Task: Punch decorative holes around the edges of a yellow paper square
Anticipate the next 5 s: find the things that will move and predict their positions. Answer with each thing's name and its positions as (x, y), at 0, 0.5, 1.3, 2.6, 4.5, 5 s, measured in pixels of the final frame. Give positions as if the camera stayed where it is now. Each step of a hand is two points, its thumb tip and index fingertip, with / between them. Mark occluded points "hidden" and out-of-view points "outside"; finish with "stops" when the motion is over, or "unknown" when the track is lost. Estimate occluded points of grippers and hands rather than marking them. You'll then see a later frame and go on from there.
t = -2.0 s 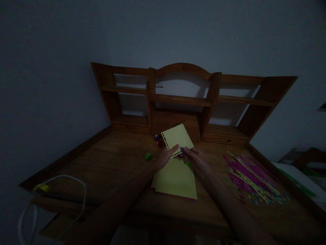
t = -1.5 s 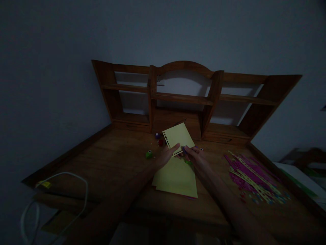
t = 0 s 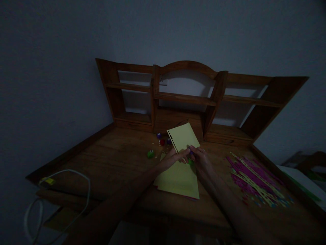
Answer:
yellow paper square: (183, 138) (179, 138) (179, 135) (168, 137) (176, 134) hidden
purple craft punch: (191, 152) (186, 150) (184, 149) (192, 147) (184, 150) (184, 150)
left hand: (189, 151)/(191, 152) (192, 151)/(192, 151) (179, 140)/(181, 156) (169, 139)/(174, 142) (179, 140)/(179, 149) unknown
right hand: (191, 148)/(195, 155) (187, 149)/(189, 153) (187, 148)/(185, 151) (196, 142)/(190, 146) (187, 149)/(185, 149) (188, 149)/(186, 149)

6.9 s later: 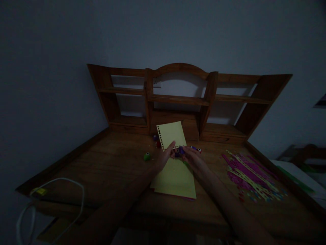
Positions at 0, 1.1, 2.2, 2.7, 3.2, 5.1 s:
right hand: (184, 149)/(182, 149) (184, 149)/(184, 145) (183, 149)/(182, 149) (182, 150)/(181, 151) (182, 149)/(181, 151) (179, 152)/(177, 153)

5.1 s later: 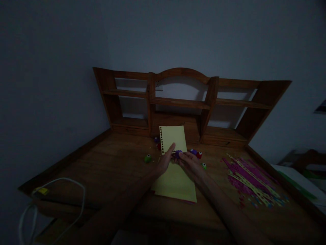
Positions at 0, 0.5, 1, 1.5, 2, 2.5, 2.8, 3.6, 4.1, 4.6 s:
yellow paper square: (173, 140) (169, 137) (167, 137) (166, 137) (167, 137) stops
purple craft punch: (178, 154) (178, 155) (184, 153) (186, 153) (188, 154) (190, 154) (190, 153) (189, 153) (190, 159) (189, 162)
right hand: (180, 154)/(178, 156) (180, 155)/(177, 154) (186, 148)/(181, 152) (187, 149)/(183, 150) (188, 149)/(185, 151) (188, 151)/(186, 152) (188, 152)/(186, 151) (188, 151)/(186, 150) (186, 152)/(185, 152) (183, 156)/(181, 152)

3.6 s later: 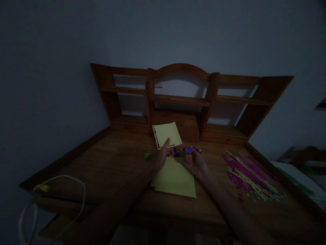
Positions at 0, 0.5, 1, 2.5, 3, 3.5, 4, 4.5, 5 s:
yellow paper square: (167, 135) (167, 135) (168, 135) (184, 135) (184, 134) (186, 134) (186, 134) (185, 134) (178, 139)
purple craft punch: (188, 150) (190, 156) (188, 159) (196, 152) (197, 153) (198, 152) (198, 152) (198, 152) (194, 153)
left hand: (169, 139)/(172, 154) (169, 140)/(172, 154) (171, 139)/(172, 155) (175, 142)/(174, 144) (173, 141)/(173, 143) (169, 138)/(171, 141) (170, 139)/(172, 142) (179, 145)/(180, 147) (188, 156)/(190, 151)
right hand: (188, 148)/(185, 147) (185, 149)/(185, 149) (182, 153)/(180, 149) (189, 148)/(189, 147) (190, 146)/(191, 147) (191, 146)/(192, 147) (191, 145)/(192, 147) (191, 145)/(191, 146) (185, 149)/(185, 150)

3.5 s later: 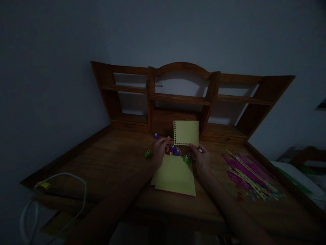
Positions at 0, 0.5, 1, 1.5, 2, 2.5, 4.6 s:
yellow paper square: (186, 133) (186, 133) (185, 133) (178, 138) (176, 137) (173, 136) (167, 134)
green craft punch: (187, 159) (187, 159) (187, 159) (187, 159) (187, 159) (187, 159) (183, 149)
left hand: (170, 137)/(172, 140) (171, 138)/(172, 141) (179, 144)/(180, 146) (188, 155)/(190, 150) (177, 144)/(176, 158) (175, 143)/(175, 157) (168, 138)/(174, 151)
right hand: (191, 145)/(192, 146) (192, 144)/(192, 146) (191, 145)/(192, 145) (186, 148)/(185, 149) (189, 146)/(186, 154) (192, 146)/(191, 147) (181, 151)/(182, 145)

